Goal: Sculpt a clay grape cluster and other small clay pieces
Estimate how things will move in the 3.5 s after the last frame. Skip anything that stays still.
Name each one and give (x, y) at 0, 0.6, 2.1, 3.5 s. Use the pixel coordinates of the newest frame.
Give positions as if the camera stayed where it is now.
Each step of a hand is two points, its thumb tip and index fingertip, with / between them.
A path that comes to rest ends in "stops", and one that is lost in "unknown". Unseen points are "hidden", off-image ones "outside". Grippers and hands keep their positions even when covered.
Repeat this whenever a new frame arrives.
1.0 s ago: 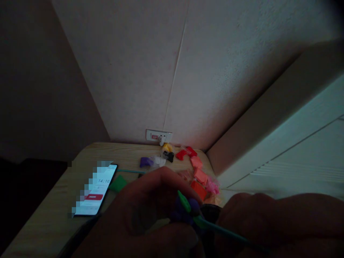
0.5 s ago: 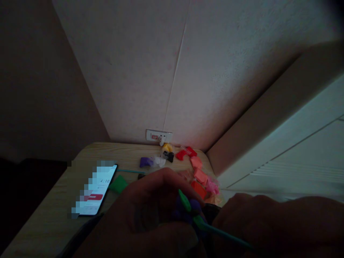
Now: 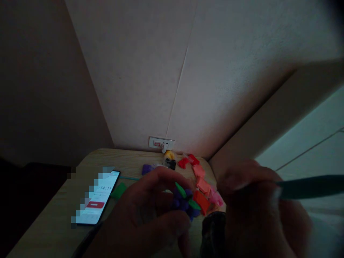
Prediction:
purple clay grape cluster with green leaves: (185, 202) (183, 199) (186, 202) (194, 205)
left hand: (201, 222)/(194, 194) (194, 209)/(184, 173) (181, 222)/(177, 192) (188, 201)/(190, 191)

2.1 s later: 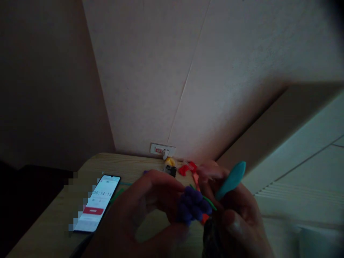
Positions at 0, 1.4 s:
purple clay grape cluster with green leaves: (193, 205) (201, 207)
left hand: (188, 225)/(185, 196) (196, 204)/(197, 195)
right hand: (232, 217)/(205, 175) (214, 216)/(199, 198)

